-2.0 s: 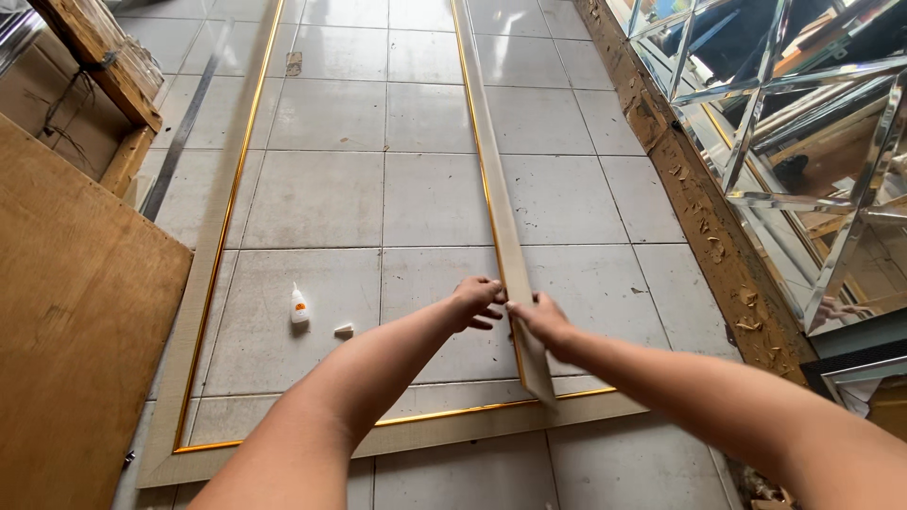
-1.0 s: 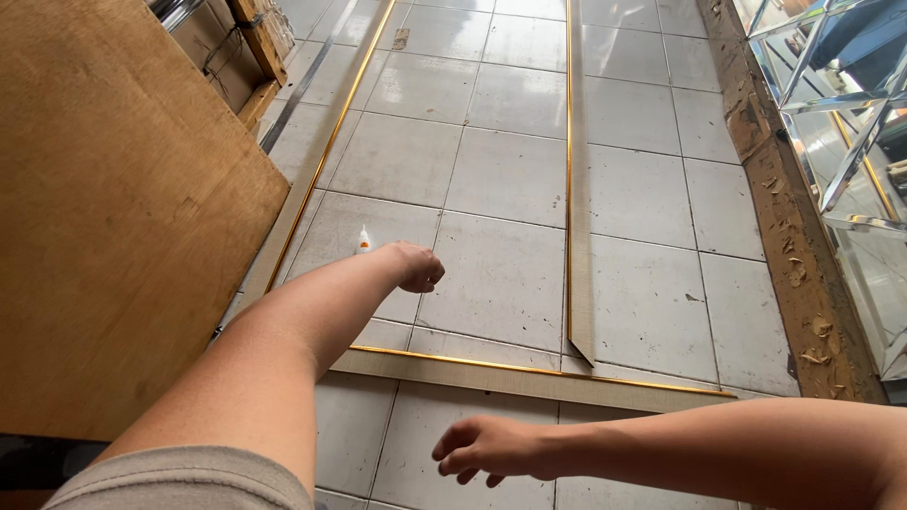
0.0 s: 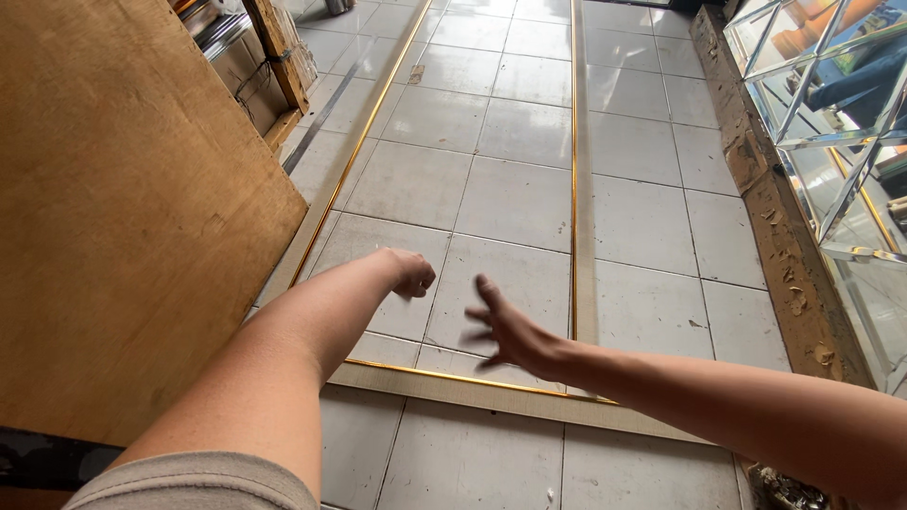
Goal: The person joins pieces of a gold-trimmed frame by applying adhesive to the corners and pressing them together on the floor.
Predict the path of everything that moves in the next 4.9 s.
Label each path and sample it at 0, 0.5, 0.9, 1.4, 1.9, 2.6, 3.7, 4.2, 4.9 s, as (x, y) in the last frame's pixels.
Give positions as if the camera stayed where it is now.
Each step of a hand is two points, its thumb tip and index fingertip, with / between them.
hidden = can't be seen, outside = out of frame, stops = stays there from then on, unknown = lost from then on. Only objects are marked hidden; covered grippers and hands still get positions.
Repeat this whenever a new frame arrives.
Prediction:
long gold-trimmed frame strip: (582, 177) (582, 177) (582, 177) (608, 183) (648, 192) (667, 200) (696, 182) stops
short gold-trimmed frame strip: (461, 392) (461, 392) (461, 392) (495, 399) (489, 403) (482, 399) (474, 411) (472, 422) (485, 423)
left hand: (423, 295)/(422, 291) (437, 307)/(434, 302) (463, 310)/(461, 306) (541, 398)/(549, 364) (539, 425)/(556, 389) (441, 413)/(461, 364) (285, 373)/(310, 355) (275, 384)/(298, 359) (341, 302)/(331, 297)
right hand: (465, 278)/(469, 273) (402, 196)/(399, 142) (456, 215)/(458, 170) (561, 360)/(589, 322) (665, 367)/(690, 341) (723, 392)/(753, 391) (713, 407)/(755, 430) unknown

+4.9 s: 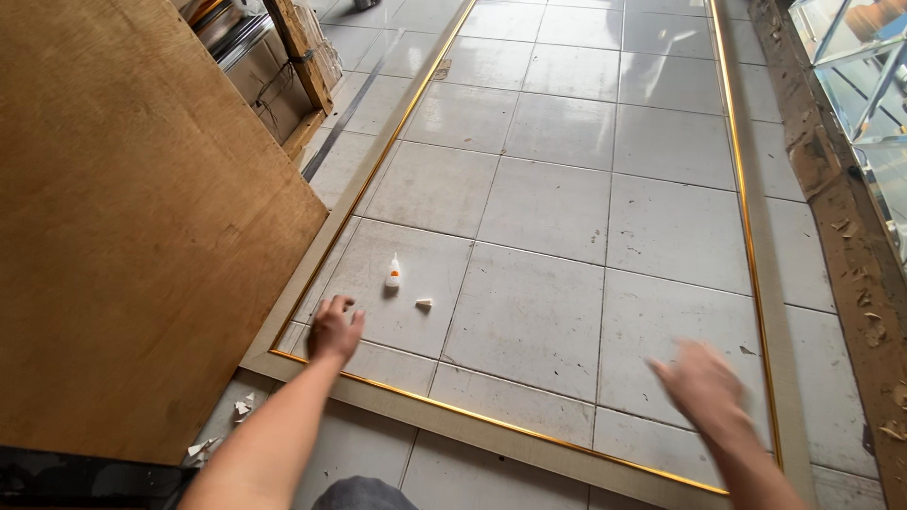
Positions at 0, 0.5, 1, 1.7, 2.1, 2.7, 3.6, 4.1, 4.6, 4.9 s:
long gold-trimmed frame strip: (750, 184) (750, 184) (750, 184) (750, 184) (750, 184) (750, 184) (750, 184) (754, 298) stops
small white glue bottle: (394, 273) (399, 271) (484, 285) outside outside (880, 509) stops
left hand: (362, 316)/(353, 309) (405, 295)/(400, 279) (449, 292)/(457, 260) (808, 462)/(840, 456) outside/(810, 464) outside/(829, 471) outside/(827, 482) (779, 480)/(816, 476) (778, 499)/(820, 489) (768, 488)/(813, 494)
right hand: (652, 361)/(670, 359) (387, 274)/(401, 282) (469, 288)/(483, 284) outside outside outside outside outside outside outside

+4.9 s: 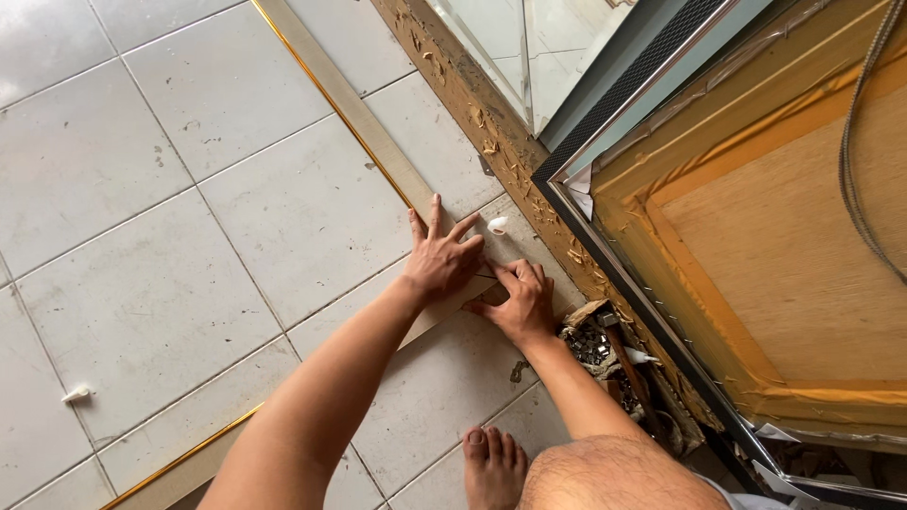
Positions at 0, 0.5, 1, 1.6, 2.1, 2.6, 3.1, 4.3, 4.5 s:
long gold-trimmed frame strip: (354, 113) (360, 110) (375, 123) stops
left hand: (457, 260)/(481, 237) (481, 268)/(483, 251) (472, 323)/(474, 236) (462, 310)/(474, 230) (461, 308)/(477, 236) (460, 313)/(474, 242) stops
right hand: (464, 303)/(485, 263) (468, 306)/(489, 273) (496, 284)/(492, 271) (492, 270)/(497, 271) (483, 266)/(494, 273) (479, 269)/(497, 275) (485, 275)/(494, 274) (513, 242)/(527, 226) (489, 233)/(509, 210)

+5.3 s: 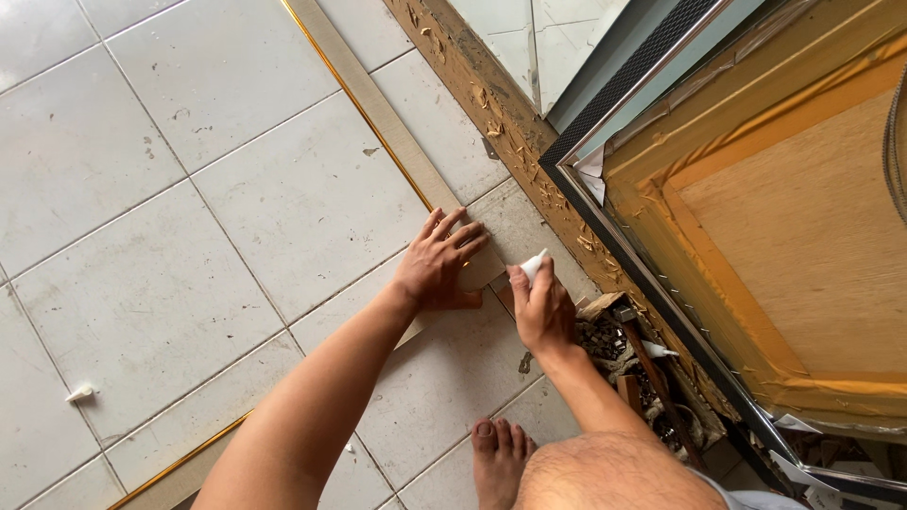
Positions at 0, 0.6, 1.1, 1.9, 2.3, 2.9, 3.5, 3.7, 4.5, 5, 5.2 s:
small white glue bottle: (531, 265) (527, 286) (550, 263) (533, 273) (539, 283) (538, 283) stops
right hand: (511, 267)/(524, 269) (509, 289)/(520, 288) (536, 262)/(538, 266) (521, 279)/(530, 271) (528, 292)/(534, 274) (533, 293)/(534, 277) (531, 291)/(529, 275) (530, 291)/(530, 276) (528, 292)/(532, 282) stops

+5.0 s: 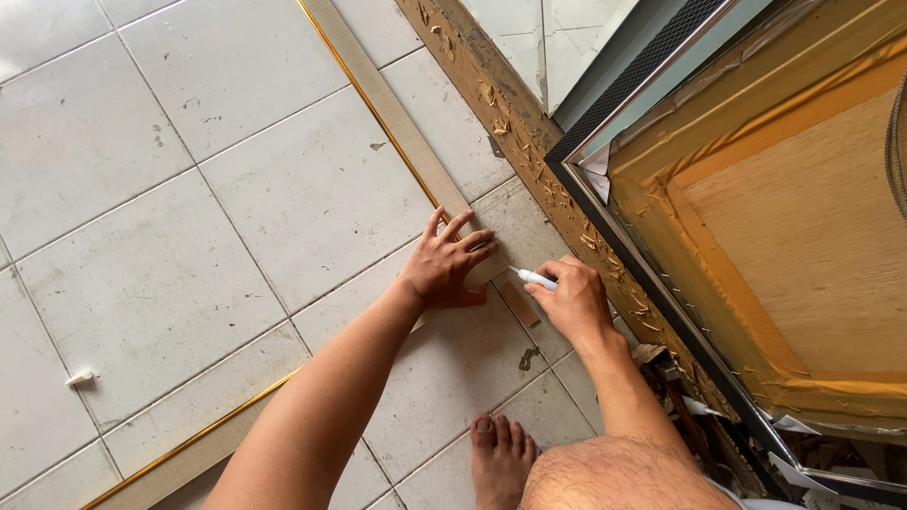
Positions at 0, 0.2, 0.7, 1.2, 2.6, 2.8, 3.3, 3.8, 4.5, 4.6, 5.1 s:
small white glue bottle: (536, 278) (536, 279) (553, 261) (544, 253) (544, 253) (544, 253) (544, 253) (544, 253) (538, 255) (527, 262) (511, 263)
small flat wooden shim: (519, 305) (519, 305) (519, 305) (519, 305) (521, 284) (520, 282) (529, 272) (519, 297) stops
left hand: (475, 294)/(494, 249) (475, 293)/(495, 249) (476, 294)/(495, 250) (476, 295)/(494, 250) (476, 297)/(493, 250) (475, 295)/(494, 250) (476, 294)/(493, 250) (504, 275)/(506, 259) (455, 265)/(455, 213) (458, 271)/(464, 225) (453, 272)/(465, 237)
right hand: (531, 289)/(536, 280) (532, 290)/(536, 280) (545, 272)/(549, 257) (553, 280)/(563, 264) (514, 274)/(521, 272) (529, 279)/(532, 268) (498, 300)/(508, 268) (552, 272)/(559, 278) (529, 256)/(535, 244) (518, 269)/(525, 251) (516, 272)/(509, 258)

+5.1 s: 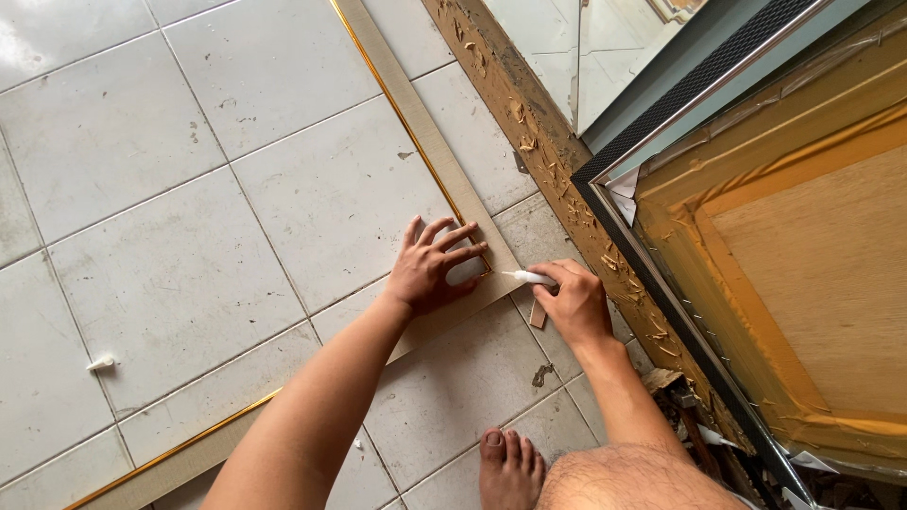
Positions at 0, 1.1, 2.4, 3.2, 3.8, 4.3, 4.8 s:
small white glue bottle: (531, 278) (526, 279) (527, 279) (538, 274) (557, 262) stops
right hand: (535, 287)/(530, 272) (534, 287)/(526, 274) (537, 288)/(527, 276) (537, 282)/(536, 267) (528, 300)/(532, 278) (519, 318)/(535, 277) (531, 311)/(538, 288)

